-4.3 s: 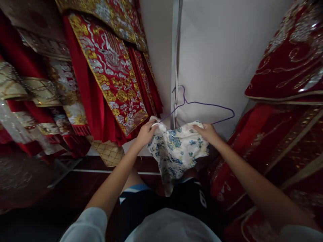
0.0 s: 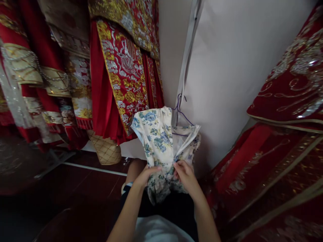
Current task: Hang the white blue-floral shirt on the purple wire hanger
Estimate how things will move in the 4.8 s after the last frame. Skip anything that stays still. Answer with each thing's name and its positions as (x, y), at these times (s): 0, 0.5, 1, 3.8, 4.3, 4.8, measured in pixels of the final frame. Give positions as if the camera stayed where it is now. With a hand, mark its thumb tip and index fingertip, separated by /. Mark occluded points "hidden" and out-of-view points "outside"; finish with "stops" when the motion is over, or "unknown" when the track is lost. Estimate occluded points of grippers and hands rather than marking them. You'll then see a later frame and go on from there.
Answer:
white blue-floral shirt: (163, 147) (168, 148) (164, 144) (168, 179) (171, 168) (165, 162)
left hand: (162, 166)/(162, 158) (169, 170)/(167, 160) (162, 169)/(152, 160) (172, 153)/(173, 156) (164, 170)/(163, 171) (148, 152)/(147, 149)

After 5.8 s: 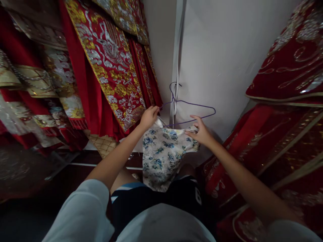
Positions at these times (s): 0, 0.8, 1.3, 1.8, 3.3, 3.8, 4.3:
white blue-floral shirt: (164, 151) (175, 136) (174, 137) (169, 138) hidden (167, 136) (167, 137)
left hand: (159, 110)/(161, 111) (147, 109)/(148, 106) (144, 119)/(143, 113) (144, 120)/(139, 112) unknown
right hand: (187, 132)/(191, 118) (211, 115)/(208, 118) unknown

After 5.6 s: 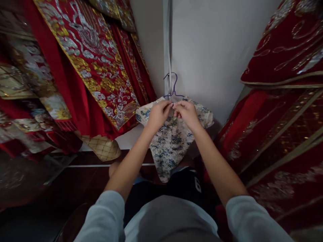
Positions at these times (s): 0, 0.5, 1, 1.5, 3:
white blue-floral shirt: (171, 136) (166, 131) (172, 142) (172, 161) (166, 142)
left hand: (172, 107)/(174, 106) (126, 109)/(132, 108) unknown
right hand: (174, 104)/(174, 108) (168, 131)/(170, 135) (178, 139)/(178, 144) (172, 148)/(171, 144) (181, 117)/(188, 122)

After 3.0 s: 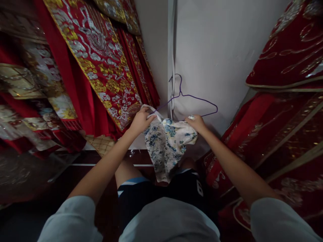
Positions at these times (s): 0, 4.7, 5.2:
white blue-floral shirt: (168, 143) (164, 133) (161, 134)
purple wire hanger: (181, 103) (169, 101) (169, 101)
right hand: (184, 118)/(190, 123) (170, 139)/(171, 142) (167, 140)/(168, 143)

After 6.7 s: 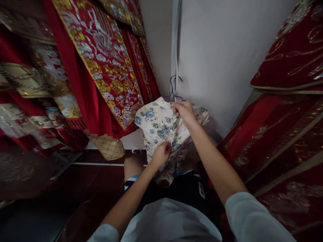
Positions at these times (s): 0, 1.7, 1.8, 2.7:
white blue-floral shirt: (167, 132) (173, 162) (173, 165) (167, 151)
left hand: (171, 149)/(173, 149) (172, 139)/(173, 140) (173, 139)/(174, 140) (146, 141)/(147, 143)
right hand: (174, 103)/(173, 106) (180, 139)/(176, 142) unknown

